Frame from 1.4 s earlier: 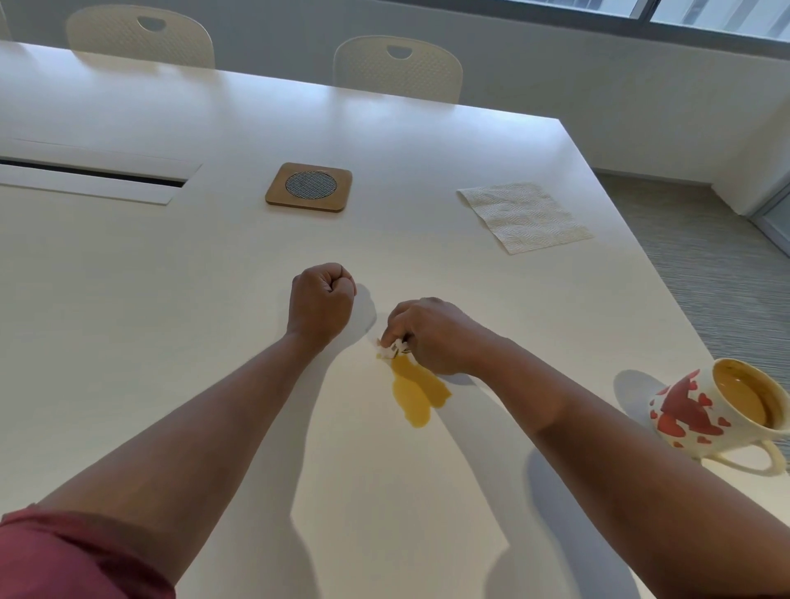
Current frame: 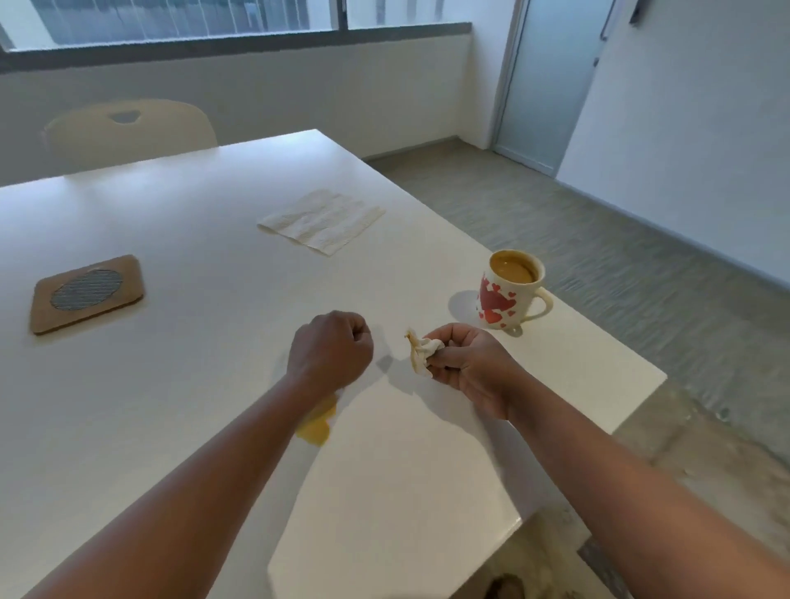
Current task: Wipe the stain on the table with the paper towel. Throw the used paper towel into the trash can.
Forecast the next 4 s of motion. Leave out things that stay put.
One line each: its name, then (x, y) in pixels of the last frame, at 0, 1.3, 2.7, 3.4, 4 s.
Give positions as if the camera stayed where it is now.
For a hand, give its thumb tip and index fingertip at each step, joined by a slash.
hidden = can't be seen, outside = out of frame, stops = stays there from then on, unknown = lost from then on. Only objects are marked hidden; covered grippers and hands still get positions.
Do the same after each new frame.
small crumpled stained paper towel: (423, 351) (601, 376) hidden hidden hidden
left hand: (352, 339)/(360, 352) (614, 317)/(613, 325) (591, 256)/(603, 254) (362, 228)/(354, 214) (316, 233)/(297, 233)
right hand: (425, 356)/(424, 346) (609, 388)/(606, 378) (578, 275)/(574, 274) (425, 218)/(417, 210) (358, 224)/(355, 200)

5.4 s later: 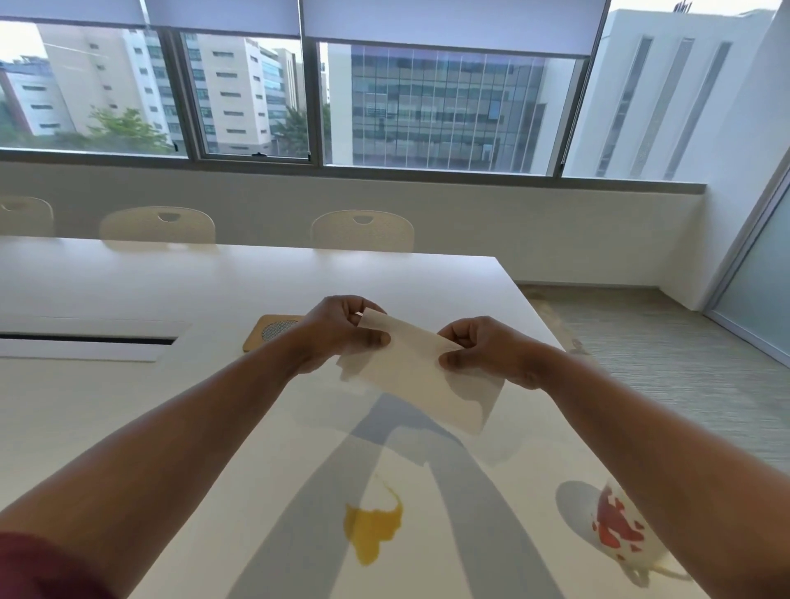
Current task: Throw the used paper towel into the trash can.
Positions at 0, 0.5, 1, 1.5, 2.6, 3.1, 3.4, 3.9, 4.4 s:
white paper towel: (420, 373) (381, 375) (380, 385) (379, 385) (384, 393) (382, 400) (376, 406) (372, 410) (385, 393)
left hand: (387, 345)/(385, 326) (344, 341)/(349, 333) (346, 348)/(351, 347) (345, 346)/(351, 346) (352, 374)/(347, 326) (386, 372)/(390, 368) (380, 372)/(378, 378) (381, 375)/(380, 381) (336, 359)/(340, 365)
right hand: (446, 364)/(437, 354) (400, 369)/(393, 357) (395, 393)/(393, 377) (403, 388)/(403, 391) (416, 379)/(414, 386) (398, 381)/(396, 388) (395, 383)/(390, 385) (390, 378)/(389, 383) (423, 389)/(419, 394)

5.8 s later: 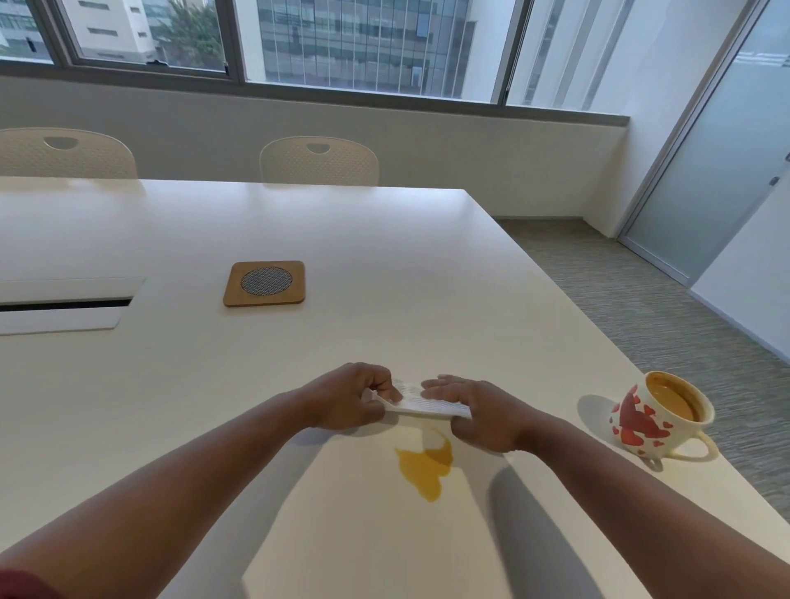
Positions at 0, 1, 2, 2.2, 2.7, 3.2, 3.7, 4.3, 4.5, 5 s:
white paper towel: (417, 401) (405, 450) (411, 454) (408, 451) (403, 451) (415, 446) (407, 458) (432, 424) (442, 397) (431, 411)
left hand: (377, 409)/(390, 404) (394, 448)/(373, 452) (391, 470)/(392, 441) (390, 470)/(394, 442) (393, 473)/(394, 449) (397, 477)/(404, 471) (390, 481)/(413, 477) (324, 435)/(326, 433) stops
right hand: (459, 426)/(422, 400) (424, 480)/(401, 447) (408, 490)/(426, 431) (404, 487)/(418, 429) (406, 493)/(412, 431) (408, 513)/(402, 442) (415, 495)/(402, 430) (457, 428)/(437, 426) (466, 408)/(447, 406) (440, 399)/(455, 420)

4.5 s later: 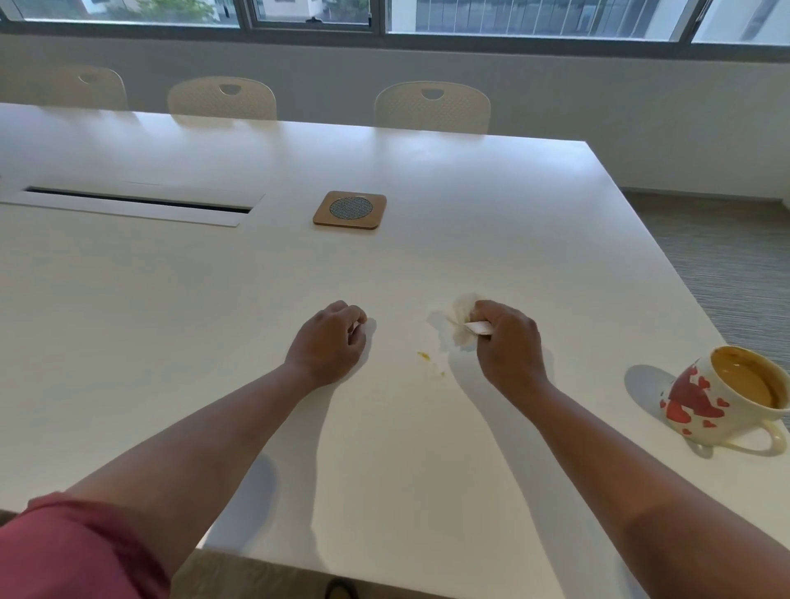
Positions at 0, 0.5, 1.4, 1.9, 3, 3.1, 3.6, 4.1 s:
white paper towel: (468, 321) (453, 329) (420, 332) (421, 369) (450, 359) (451, 358) (468, 336) (408, 381)
right hand: (490, 337)/(470, 330) (464, 321)/(473, 342) (451, 335)/(419, 339) (461, 374)/(447, 389) (466, 376)/(442, 361) (468, 386)/(442, 360) (478, 342)/(473, 336) (414, 387)/(400, 381)

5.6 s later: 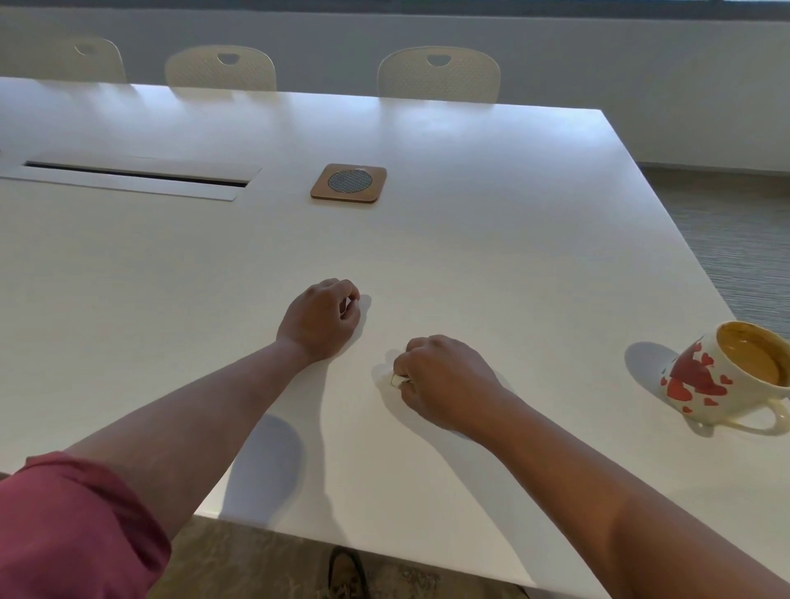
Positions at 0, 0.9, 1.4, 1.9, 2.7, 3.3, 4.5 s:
white paper towel: (399, 378) (414, 381) (441, 311) (391, 285) (385, 399) (458, 338) (454, 323)
left hand: (353, 304)/(352, 309) (353, 303)/(354, 307) (352, 304)/(353, 308) (349, 299)/(358, 291) (337, 301)/(358, 291) (338, 305)/(357, 293) (439, 346)/(473, 298)
right hand: (409, 378)/(409, 388) (431, 376)/(410, 376) (464, 310)/(447, 315) (403, 278)/(395, 286) (398, 382)/(375, 393) (476, 341)/(466, 335) (452, 346)/(443, 314)

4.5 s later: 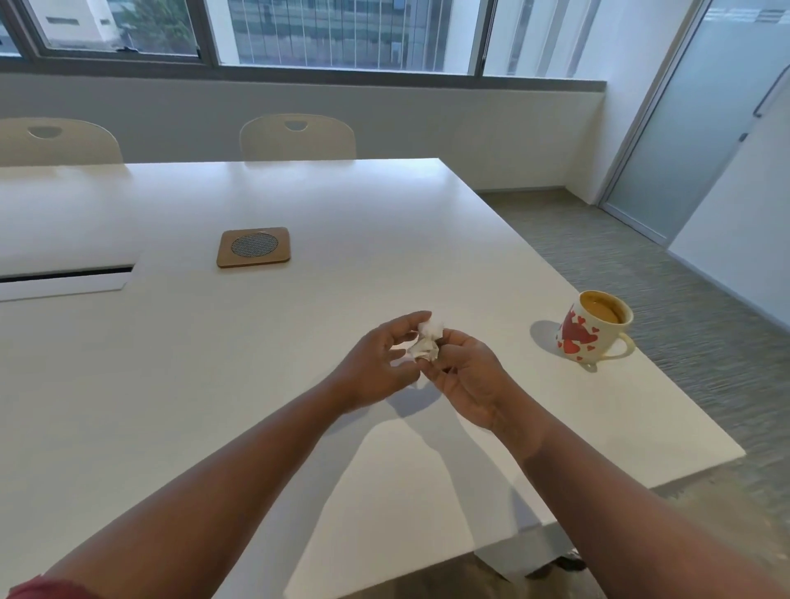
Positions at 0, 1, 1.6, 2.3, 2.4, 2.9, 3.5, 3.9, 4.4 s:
white paper towel: (423, 345) (601, 365) (744, 359) (648, 439) hidden hidden hidden hidden hidden
left hand: (420, 366)/(431, 321) (592, 355)/(594, 353) (752, 364)/(759, 356) (671, 367)/(676, 367) (674, 366)/(678, 367) (676, 366)/(682, 368) (696, 347)/(710, 349) (624, 280)/(639, 267) (401, 240)/(393, 209)
right hand: (428, 363)/(412, 340) (606, 379)/(593, 353) (753, 366)/(749, 361) (648, 442)/(661, 434) (649, 448)/(661, 441) (662, 421)/(658, 423) (685, 352)/(672, 340) (634, 281)/(616, 269) (441, 232)/(441, 214)

